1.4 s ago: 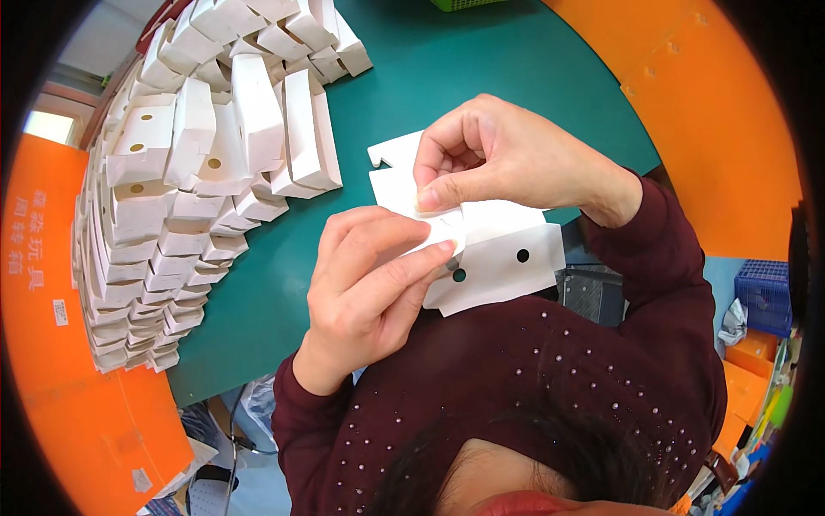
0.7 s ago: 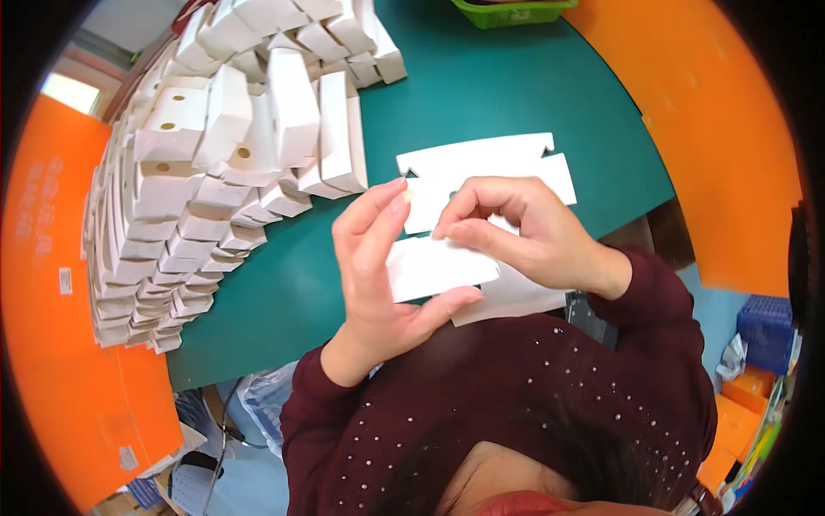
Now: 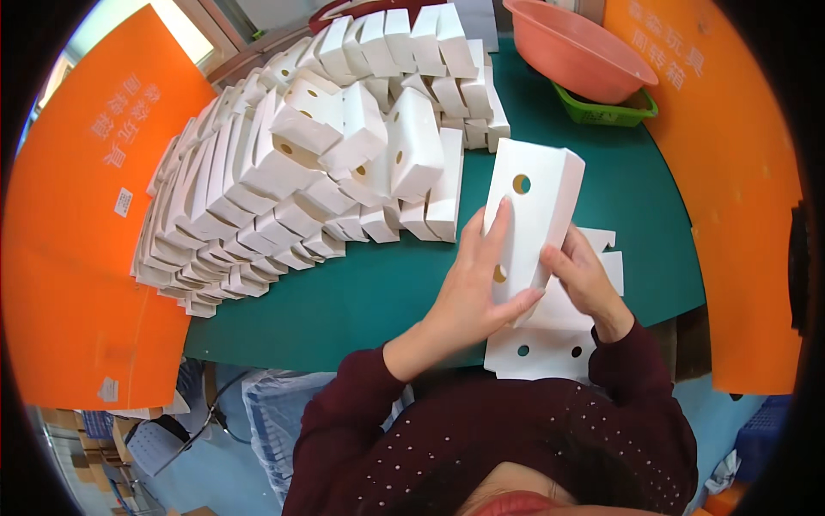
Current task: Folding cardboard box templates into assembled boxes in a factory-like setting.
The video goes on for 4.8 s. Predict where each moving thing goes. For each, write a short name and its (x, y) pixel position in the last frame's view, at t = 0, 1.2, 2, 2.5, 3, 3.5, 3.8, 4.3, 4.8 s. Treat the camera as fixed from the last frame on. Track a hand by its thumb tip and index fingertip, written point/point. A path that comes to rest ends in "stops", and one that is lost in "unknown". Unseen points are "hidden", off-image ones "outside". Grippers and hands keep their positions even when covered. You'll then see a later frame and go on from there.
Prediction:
white cardboard box with holes: (532, 219) (381, 117) (393, 120) (429, 132) (520, 165) (454, 184) (466, 191) stops
white cardboard box with holes: (357, 129) (357, 129) (357, 129) (396, 101) (413, 117) (420, 117) (407, 100) (463, 139) (470, 166)
white cardboard box with holes: (309, 112) (295, 90) (309, 95) (334, 109) (344, 107) (344, 107) (344, 107) (357, 118) (347, 114)
left hand: (526, 290)/(495, 198) (354, 130)/(333, 110) (356, 127)/(328, 117) (428, 165)/(419, 123) (415, 164)/(402, 127) (437, 156)/(414, 104) (420, 144)/(399, 113) (422, 182)/(390, 144) (361, 143)/(322, 123)
right hand: (546, 254)/(522, 216) (367, 94)/(378, 97) (408, 114)/(409, 107) (438, 117)/(431, 98) (532, 160)/(513, 136) (447, 157)/(447, 137) (462, 148)/(461, 150) (477, 128)/(469, 111) (468, 151)/(466, 146)

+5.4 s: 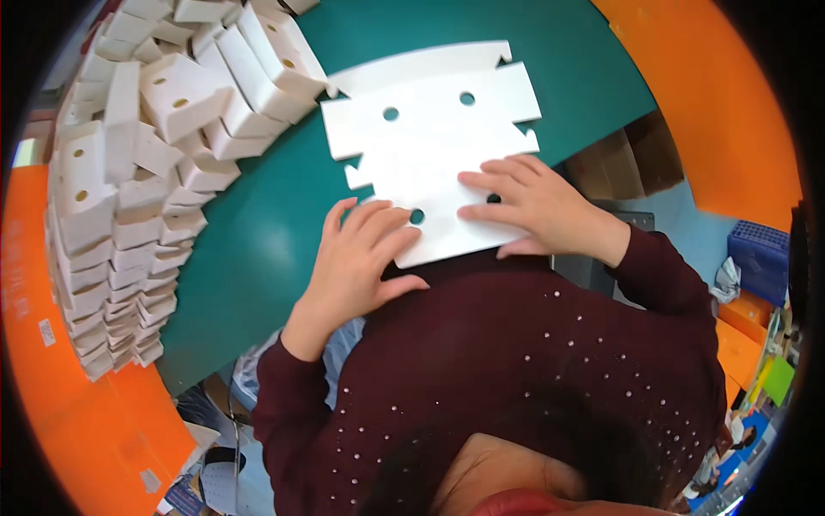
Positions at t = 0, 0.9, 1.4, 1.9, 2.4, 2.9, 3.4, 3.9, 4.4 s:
white die-cut cardboard box template: (436, 155) (459, 151) (444, 142) (440, 140) (439, 134) (438, 134) (439, 134) (402, 85) (377, 152)
left hand: (406, 269)/(403, 221) (414, 213)/(411, 211) (382, 128)/(377, 134) (381, 123)/(376, 126) (380, 116)/(374, 118) (379, 115)/(364, 116) (380, 112)/(387, 108) (400, 113)/(240, 48) (387, 135)/(286, 81)
right hand: (508, 250)/(466, 214) (507, 208)/(512, 197) (426, 88)/(417, 75) (425, 94)/(423, 88) (431, 92)/(431, 85) (429, 95)/(432, 90) (453, 95)/(451, 97) (480, 113)/(488, 109) (458, 136)/(471, 137)

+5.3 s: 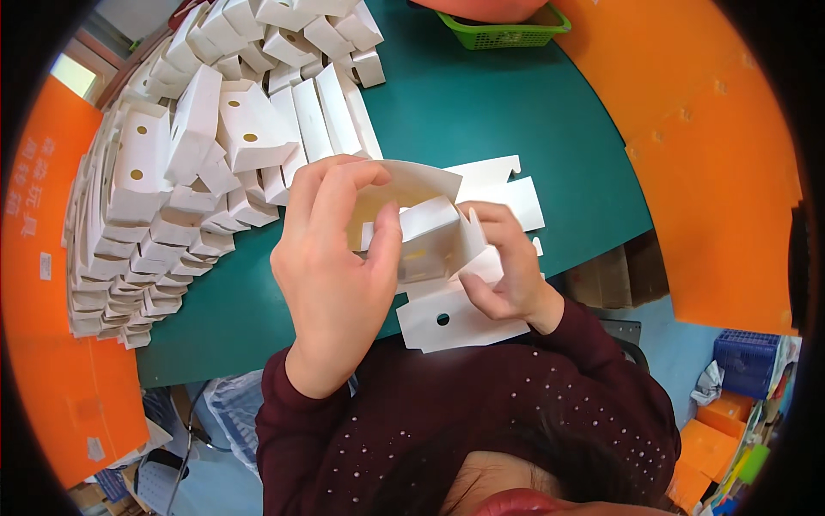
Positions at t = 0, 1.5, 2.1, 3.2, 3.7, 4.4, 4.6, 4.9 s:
white die-cut cardboard box template: (415, 230) (384, 238) (389, 238) (390, 232) (377, 237) (367, 241) stops
left hand: (381, 210)/(378, 180) (388, 251)/(366, 212) (397, 245)/(373, 217) (399, 243)/(373, 199) (366, 263)/(354, 243) (334, 283)/(339, 278) (342, 288)/(344, 288) (354, 283)/(351, 284)
right hand: (454, 264)/(462, 235) (432, 234)/(424, 221) (436, 226)/(433, 227) (418, 242)/(400, 220) (397, 240)/(390, 227) (400, 247)/(379, 233) (401, 247)/(384, 234) (396, 255)/(380, 238)

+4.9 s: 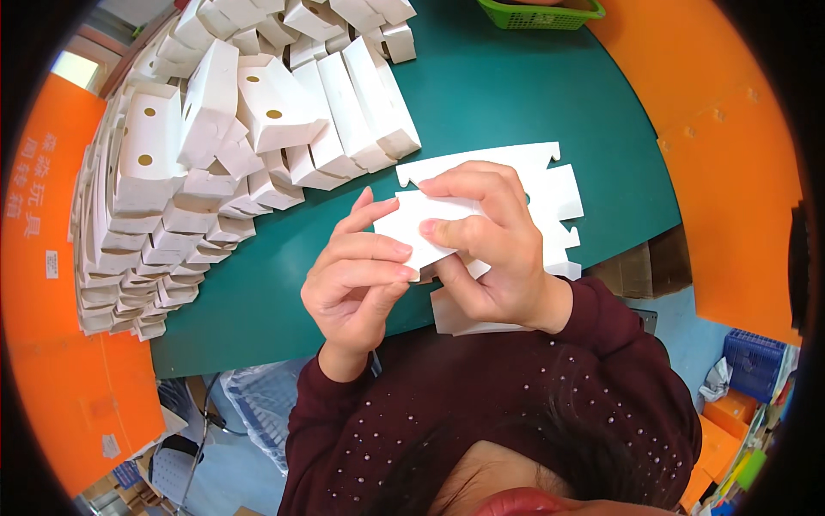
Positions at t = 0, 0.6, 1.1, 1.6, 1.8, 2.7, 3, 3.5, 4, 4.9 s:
white die-cut cardboard box template: (420, 232) (423, 227) (487, 232) (467, 255) (467, 258) (448, 259) (471, 198) (489, 279) (444, 266) (437, 267)
left hand: (404, 281)/(399, 280) (434, 250)/(419, 223) (445, 209)/(445, 192) (461, 220)/(459, 217) (456, 227)/(457, 221) (579, 435)/(614, 364) (490, 357)/(473, 262) (460, 283)/(469, 281) (454, 257)/(432, 248) (442, 272)/(436, 260)
right hand: (444, 246)/(432, 230) (450, 226)/(421, 176) (561, 190)/(535, 151) (522, 202)/(504, 192) (520, 206)/(502, 193) (436, 216)/(439, 208) (526, 189)/(533, 194) (564, 292)/(572, 234) (500, 259)/(489, 245) (470, 264)/(473, 256)

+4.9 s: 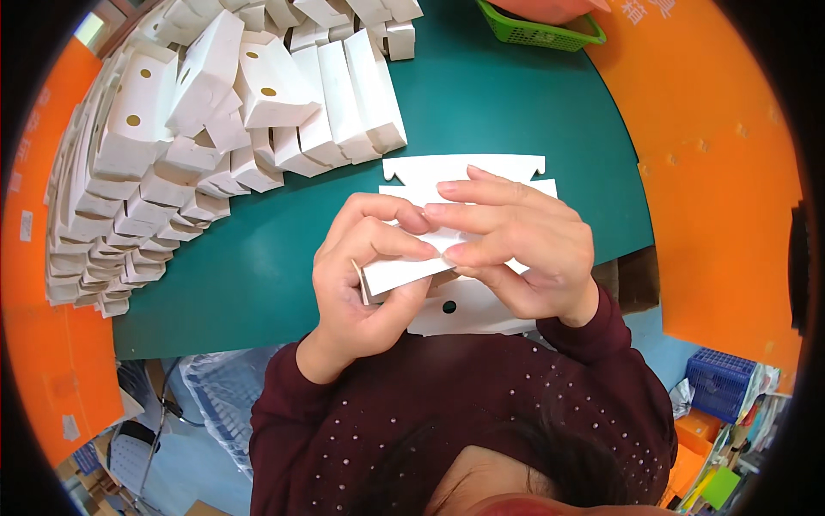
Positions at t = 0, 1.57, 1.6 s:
left hand: (422, 265)/(419, 251) (417, 261)/(422, 225) (419, 259)/(421, 225)
right hand: (452, 258)/(457, 250) (458, 264)/(473, 242) (457, 266)/(470, 243)

